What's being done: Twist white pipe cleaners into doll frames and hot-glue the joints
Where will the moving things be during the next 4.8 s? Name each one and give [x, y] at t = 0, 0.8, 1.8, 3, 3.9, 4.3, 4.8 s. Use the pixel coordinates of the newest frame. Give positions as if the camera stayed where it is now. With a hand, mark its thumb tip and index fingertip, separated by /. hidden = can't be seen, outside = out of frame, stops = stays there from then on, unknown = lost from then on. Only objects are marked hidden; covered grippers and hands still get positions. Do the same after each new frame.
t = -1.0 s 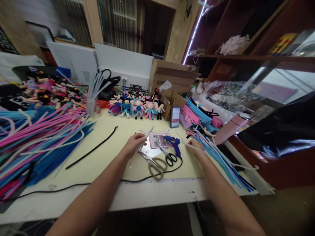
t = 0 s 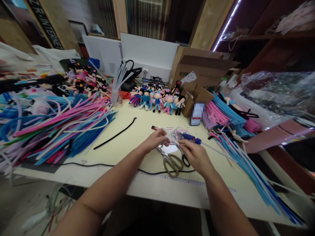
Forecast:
right hand: [181, 146]/[177, 144] [175, 138]/[172, 140] [173, 139]/[176, 144] [173, 139]/[175, 140] [175, 138]/[174, 140] [175, 138]/[176, 140] [176, 138]/[173, 138]

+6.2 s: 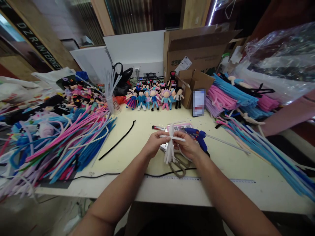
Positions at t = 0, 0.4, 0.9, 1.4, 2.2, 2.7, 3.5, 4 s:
white pipe cleaner doll frame: [171, 138] [171, 137] [168, 137] [167, 136] [168, 137] [168, 139] [168, 138] [162, 133]
left hand: [170, 138]/[170, 136] [171, 138]/[172, 135] [168, 135]/[168, 133] [165, 135]/[166, 133] [166, 139]/[169, 137] [169, 141]/[168, 139] [169, 138]/[169, 136] [163, 133]/[165, 130]
right hand: [171, 138]/[173, 139] [171, 137]/[172, 138] [171, 137]/[171, 136] [168, 138]/[170, 138] [172, 138]/[172, 141] [172, 138]/[174, 140] [170, 140]/[172, 141] [218, 145]/[216, 146]

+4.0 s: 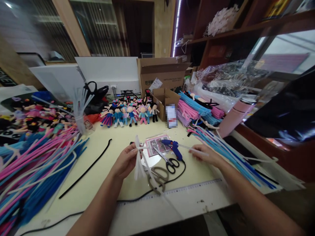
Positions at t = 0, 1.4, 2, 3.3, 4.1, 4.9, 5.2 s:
white pipe cleaner doll frame: [138, 149] [143, 153] [143, 155] [144, 153] [146, 154] [148, 151] [144, 153]
left hand: [139, 150]/[141, 146] [143, 153]/[144, 148] [141, 153]/[140, 150] [140, 149]/[144, 146] [146, 156]/[146, 154] [132, 144]/[134, 148] [140, 147]/[148, 159]
right hand: [190, 152]/[189, 154] [188, 174]/[181, 168] [147, 157]/[143, 152] [147, 153]/[146, 154] [148, 155]/[149, 156] [152, 151]/[153, 154] [150, 155]/[147, 156]

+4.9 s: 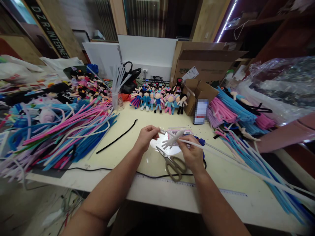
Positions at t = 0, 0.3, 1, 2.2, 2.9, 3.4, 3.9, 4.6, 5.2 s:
left hand: [160, 128]/[160, 132] [168, 132]/[171, 146] [170, 142]/[171, 141] [171, 143]/[172, 143] [171, 143]/[169, 141] [171, 145]/[168, 141] [171, 142]/[171, 135] [170, 141]/[170, 142] [170, 143]/[170, 141]
right hand: [179, 140]/[179, 143] [176, 143]/[173, 143] [174, 143]/[172, 143] [173, 142]/[174, 145] [176, 142]/[172, 143] [172, 143]/[172, 144] [175, 141]/[175, 142] [173, 143]/[169, 142] [173, 141]/[171, 142]

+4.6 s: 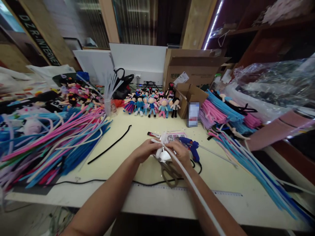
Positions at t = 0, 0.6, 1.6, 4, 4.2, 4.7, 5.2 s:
right hand: [167, 148]/[163, 147] [167, 146]/[165, 147] [169, 146]/[165, 147] [170, 144]/[172, 148] [169, 144]/[171, 148] [171, 143]/[168, 143] [168, 143]/[164, 142]

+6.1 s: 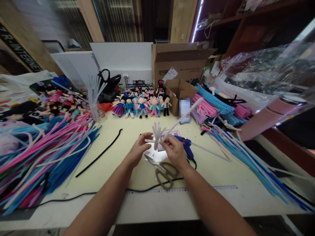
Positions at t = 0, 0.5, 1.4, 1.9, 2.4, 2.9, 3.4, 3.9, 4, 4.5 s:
white pipe cleaner doll frame: [157, 141] [154, 143] [153, 144] [155, 143] [154, 143] [154, 143] [154, 143] [154, 142] [153, 143] [152, 145]
left hand: [153, 144]/[153, 136] [154, 142]/[154, 146] [155, 148]/[154, 144] [149, 137]/[151, 147] [153, 144]/[154, 146] [154, 148]/[154, 144] [153, 148]/[154, 143] [139, 134]/[155, 148] [145, 136]/[155, 148] [154, 145]/[155, 144]
right hand: [162, 142]/[162, 145] [160, 145]/[155, 145] [158, 145]/[158, 147] [162, 144]/[160, 145] [159, 145]/[155, 144] stops

